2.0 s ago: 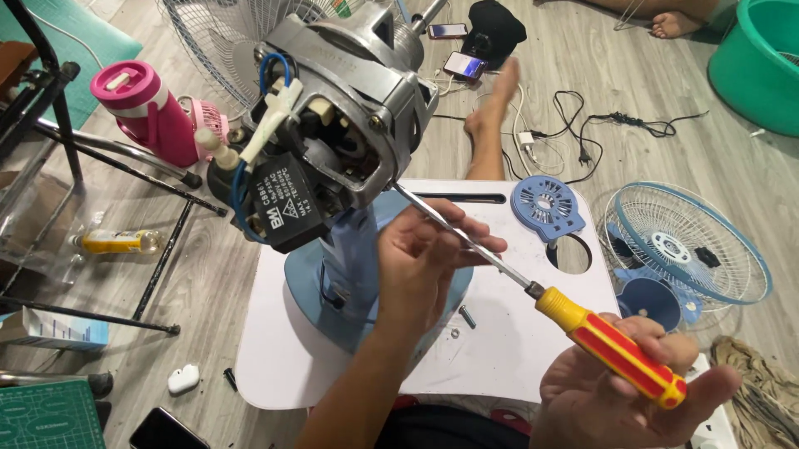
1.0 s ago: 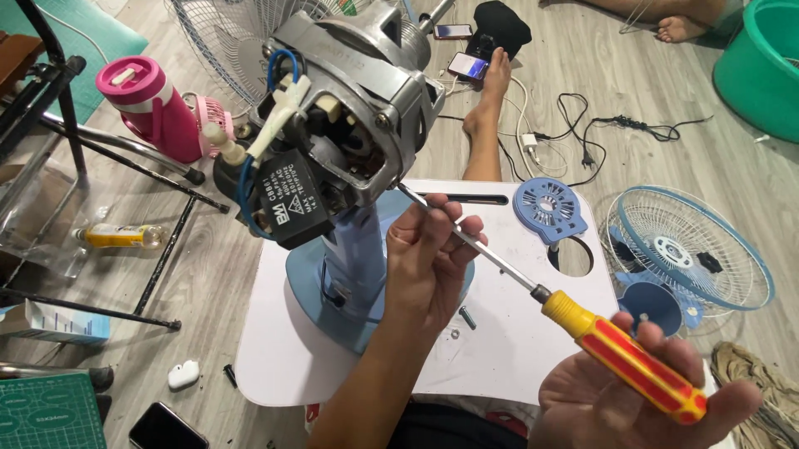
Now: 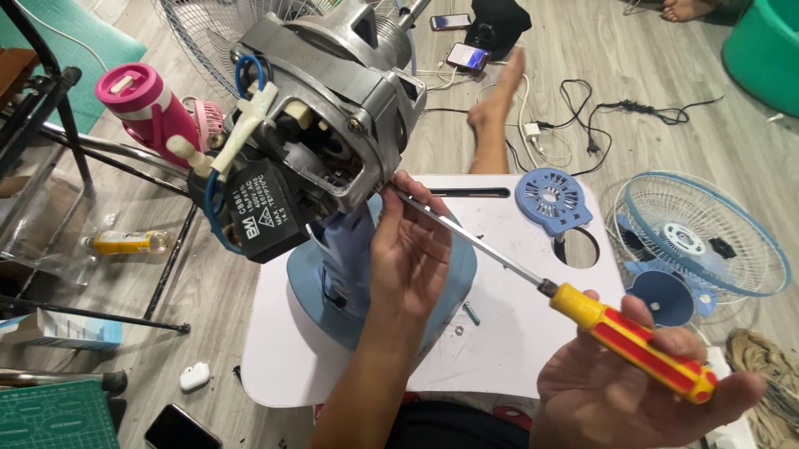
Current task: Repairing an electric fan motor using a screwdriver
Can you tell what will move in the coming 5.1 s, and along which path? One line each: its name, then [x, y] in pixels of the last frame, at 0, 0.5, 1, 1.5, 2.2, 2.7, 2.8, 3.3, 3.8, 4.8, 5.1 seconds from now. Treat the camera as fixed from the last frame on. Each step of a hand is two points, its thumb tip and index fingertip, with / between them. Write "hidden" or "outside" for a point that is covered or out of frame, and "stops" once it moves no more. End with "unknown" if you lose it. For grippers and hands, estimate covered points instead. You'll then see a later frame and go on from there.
red and yellow screwdriver: [574, 304] [648, 284] [581, 281] [551, 278] [543, 298] stops
small metal screw: [390, 186] [432, 227] [464, 259] [491, 284] stops
left hand: [386, 192]/[401, 175] [430, 194]/[427, 180] [494, 276]/[495, 281] [443, 299]/[455, 275] [483, 391]/[506, 435] [458, 380]/[491, 376] [432, 406]/[474, 378] [482, 442]/outside [491, 373]/[529, 391] [526, 308]/[517, 325] [519, 315]/[508, 329]
right hand: [645, 371]/[748, 372] [715, 314]/[768, 289] [604, 308]/[625, 301] [568, 316]/[571, 300] [216, 442]/outside [507, 391]/[461, 395] [507, 373]/[486, 367] [498, 347]/[440, 382] [505, 323]/[464, 346] [495, 315]/[509, 251] [483, 324]/[485, 260]

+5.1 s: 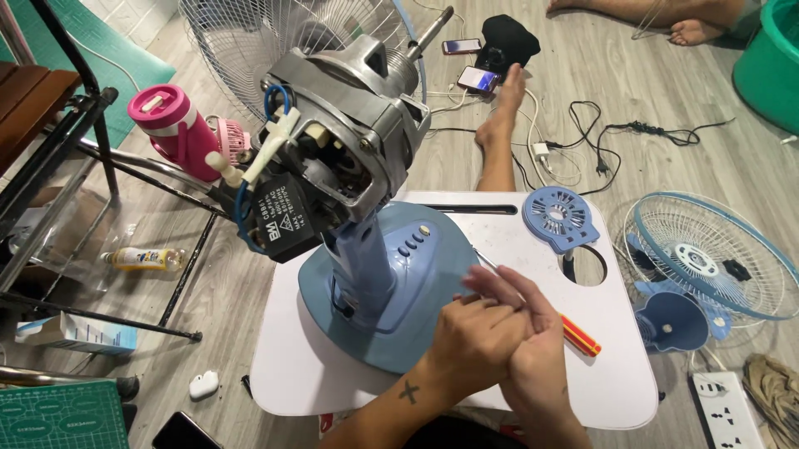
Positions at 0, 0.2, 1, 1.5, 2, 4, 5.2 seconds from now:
left hand: [526, 322]/[515, 335] [423, 325]/[405, 333] [384, 261]/[358, 234] [373, 238]/[369, 199] [360, 239]/[348, 146] [326, 158]/[368, 142] [381, 208]/[376, 144]
right hand: [491, 330]/[493, 268] [492, 318]/[485, 245] [441, 66]/[453, 12] [412, 195]/[403, 164] [399, 200]/[390, 173] [418, 208]/[348, 68] [417, 203]/[346, 49]

